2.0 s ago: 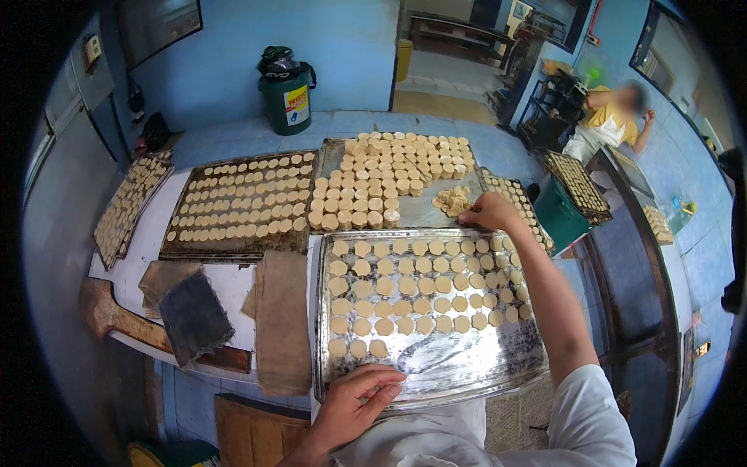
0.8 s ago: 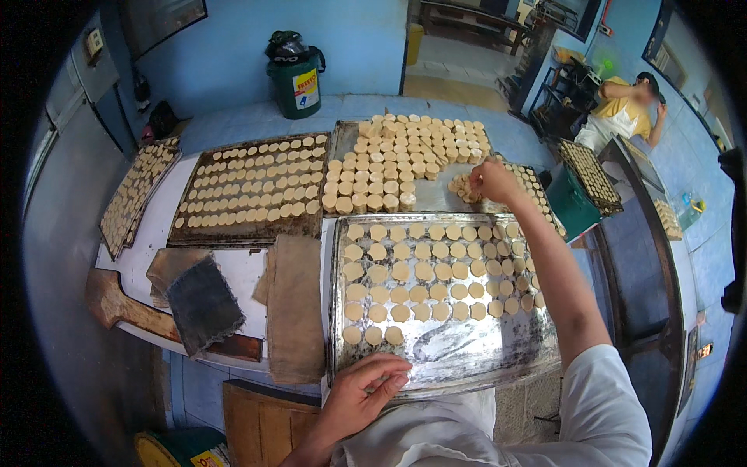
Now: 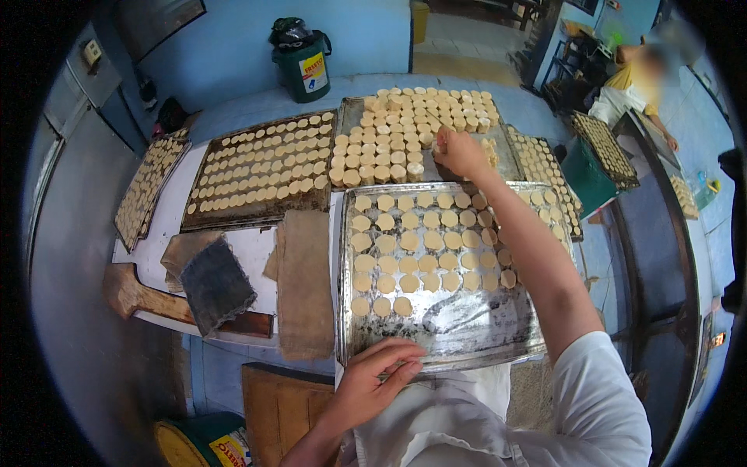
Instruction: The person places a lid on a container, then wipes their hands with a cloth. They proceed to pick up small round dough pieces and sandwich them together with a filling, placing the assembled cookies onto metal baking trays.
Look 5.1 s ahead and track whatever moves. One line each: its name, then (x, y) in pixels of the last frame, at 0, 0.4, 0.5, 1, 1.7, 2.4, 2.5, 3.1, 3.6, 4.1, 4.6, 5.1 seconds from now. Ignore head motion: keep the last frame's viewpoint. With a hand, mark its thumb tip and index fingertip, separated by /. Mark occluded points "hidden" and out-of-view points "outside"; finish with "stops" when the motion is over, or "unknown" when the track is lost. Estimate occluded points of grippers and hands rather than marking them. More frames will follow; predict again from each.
stack of dough rounds: (441, 144) (421, 317) (418, 332) (402, 337) (411, 337) (429, 335) (434, 336) (458, 337) (474, 341) (485, 326) (502, 321) (517, 323)
left hand: (416, 365)/(421, 350) (415, 346)/(411, 311) (421, 346)/(420, 312) (413, 350)/(411, 320) (419, 348)/(419, 320) (438, 348)/(441, 318) (444, 348)/(446, 318) (454, 343)/(458, 338) (486, 351)/(487, 316) (490, 337)/(488, 311) (504, 335)/(504, 310) (520, 332)/(521, 308)
right hand: (435, 158)/(441, 143) (433, 328)/(423, 303) (434, 347)/(427, 322) (425, 340)/(424, 336) (432, 325)/(439, 321) (476, 310)/(480, 307) (466, 326)/(471, 324) (492, 311)/(497, 309) (505, 308)/(520, 306) (504, 324)/(506, 318) (520, 323)/(522, 322) (534, 318)/(536, 316)

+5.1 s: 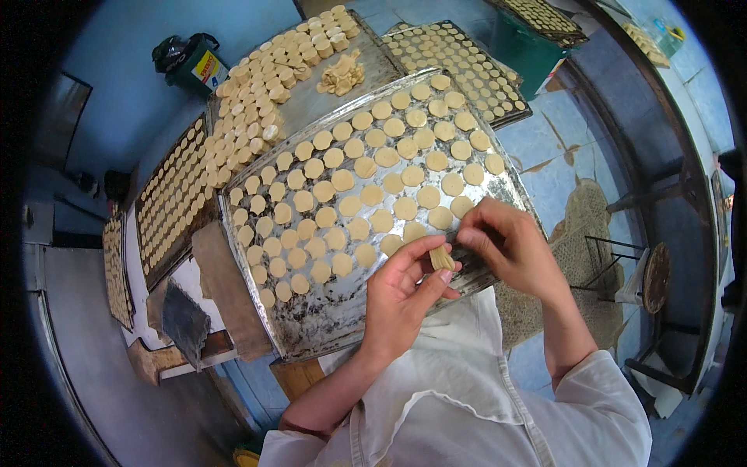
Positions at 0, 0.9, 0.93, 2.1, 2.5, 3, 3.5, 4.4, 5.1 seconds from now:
stack of dough rounds: (441, 259) (426, 277) (421, 283) (299, 338) (320, 334) hidden hidden hidden hidden
stack of dough rounds: hidden hidden hidden hidden (278, 94) (278, 94) (278, 94) (286, 189) (356, 322)
left hand: (446, 272)/(444, 238) (426, 298)/(420, 292) (421, 301)/(415, 295) (305, 350)/(307, 346) (319, 347)/(325, 342) (353, 348)/(364, 329) (369, 353)/(378, 328) (335, 342)/(324, 302) (371, 332)/(363, 299)
right hand: (458, 249)/(466, 243) (447, 272)/(458, 267) (430, 290)/(442, 285) (305, 337)/(311, 329) (325, 331)/(336, 321) (367, 287)/(385, 282) (316, 118)/(313, 94) (296, 206)/(291, 174) (386, 311)/(389, 305)

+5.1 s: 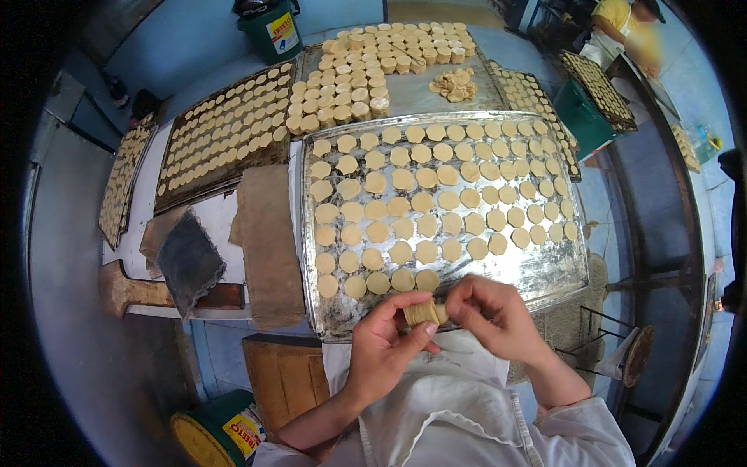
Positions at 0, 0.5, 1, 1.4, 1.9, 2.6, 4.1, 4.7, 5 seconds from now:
stack of dough rounds: (423, 313) (445, 311) (460, 307) (479, 301) (508, 298) (525, 294) (342, 340) (378, 342) (391, 344)
left hand: (430, 327)/(429, 293) (452, 325)/(453, 291) (466, 322)/(467, 286) (482, 315)/(483, 281) (507, 312)/(511, 280) (523, 311)/(528, 274) (350, 355)/(344, 350) (383, 355)/(387, 351) (394, 355)/(398, 351)
right hand: (452, 309)/(454, 305) (481, 290)/(488, 285) (493, 288)/(504, 284) (518, 280)/(526, 278) (529, 289)/(536, 285) (575, 261)/(579, 264) (365, 338)/(371, 329) (418, 319)/(424, 311) (437, 321)/(441, 315)

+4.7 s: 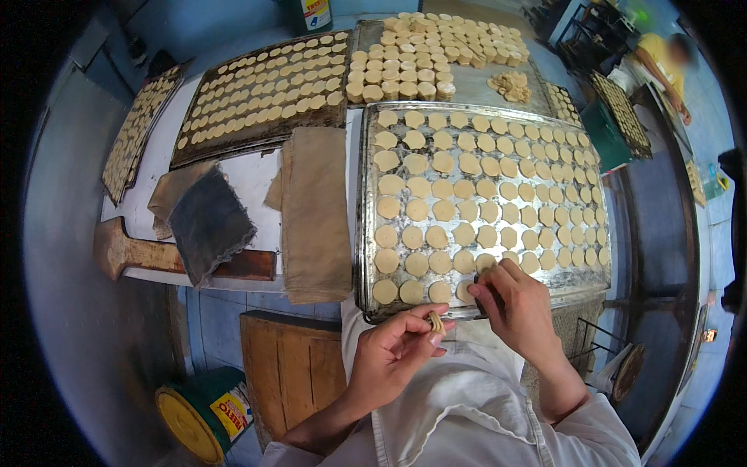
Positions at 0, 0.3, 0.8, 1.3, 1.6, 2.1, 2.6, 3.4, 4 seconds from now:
stack of dough rounds: (435, 322) (447, 325) (490, 327) hidden hidden hidden hidden hidden hidden
stack of dough rounds: (445, 92) (445, 92) (445, 92) (445, 92) (445, 92) (485, 85) (510, 311) (528, 316) (548, 310)
left hand: (434, 338)/(438, 333) (446, 337)/(450, 333) (477, 337)/(484, 333) (475, 339)/(484, 325) (465, 337)/(476, 322) (446, 336)/(454, 319) (504, 327)/(507, 294) (524, 329)/(527, 302) (543, 323)/(548, 297)
right hand: (470, 303)/(476, 295) (488, 305)/(492, 300) (509, 321)/(511, 313) (543, 244)/(557, 242) (478, 105)/(486, 91) (476, 98)/(481, 80) (531, 327)/(535, 305) (547, 316)/(550, 315) (563, 312)/(565, 309)

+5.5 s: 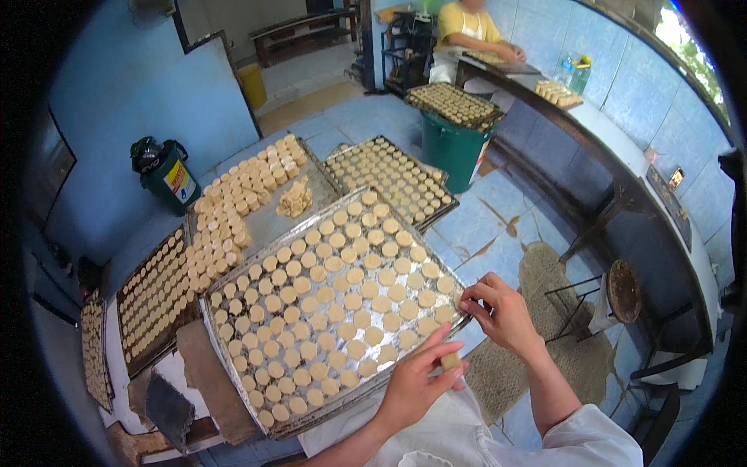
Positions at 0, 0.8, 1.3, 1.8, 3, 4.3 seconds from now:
shiny metal baking tray of dough rounds: (330, 306) (326, 305) (328, 297) (499, 152) (388, 175) (377, 173)
stack of dough rounds: (449, 361) (225, 390) (159, 371) (174, 378) (196, 397) (227, 356)
left hand: (453, 372)/(458, 343) (222, 394)/(217, 375) (152, 378)/(153, 352) (177, 374)/(167, 366) (191, 391)/(182, 386) (237, 363)/(230, 338)
right hand: (466, 303)/(471, 297) (444, 280)/(472, 292) (501, 302)/(452, 295) (591, 249)/(571, 230) (419, 217)/(420, 212) (254, 295)/(260, 292)

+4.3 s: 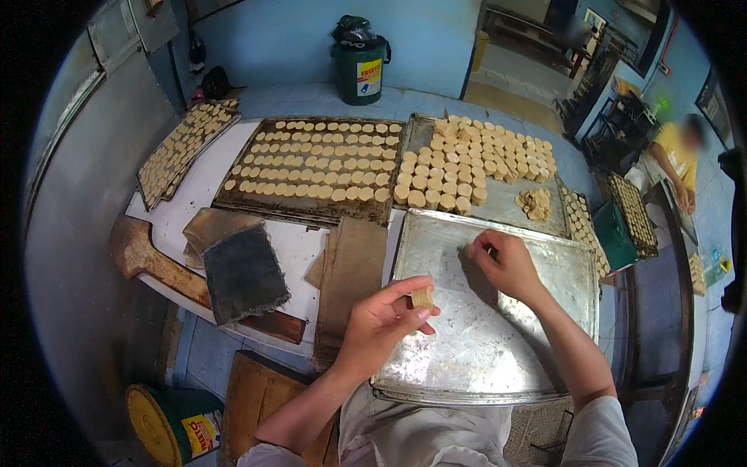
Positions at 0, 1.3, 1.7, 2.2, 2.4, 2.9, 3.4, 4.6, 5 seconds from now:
stack of dough rounds: (421, 298) (441, 251) (448, 251) (471, 248) (468, 240) (480, 251) (491, 254) hidden hidden
left hand: (426, 311)/(429, 280) (437, 254)/(431, 255) (449, 255)/(444, 256) (471, 253)/(466, 255) (475, 254)/(470, 256) (480, 256)/(479, 257) (491, 256)/(491, 260) (521, 337)/(532, 314) (443, 320)/(445, 296)
right hand: (467, 255)/(470, 256) (451, 239)/(453, 244) (465, 238)/(475, 241) (494, 235)/(498, 234) (487, 235)/(490, 231) (498, 239)/(504, 239) (502, 248)/(506, 248) (494, 214)/(500, 198) (481, 206)/(483, 191)

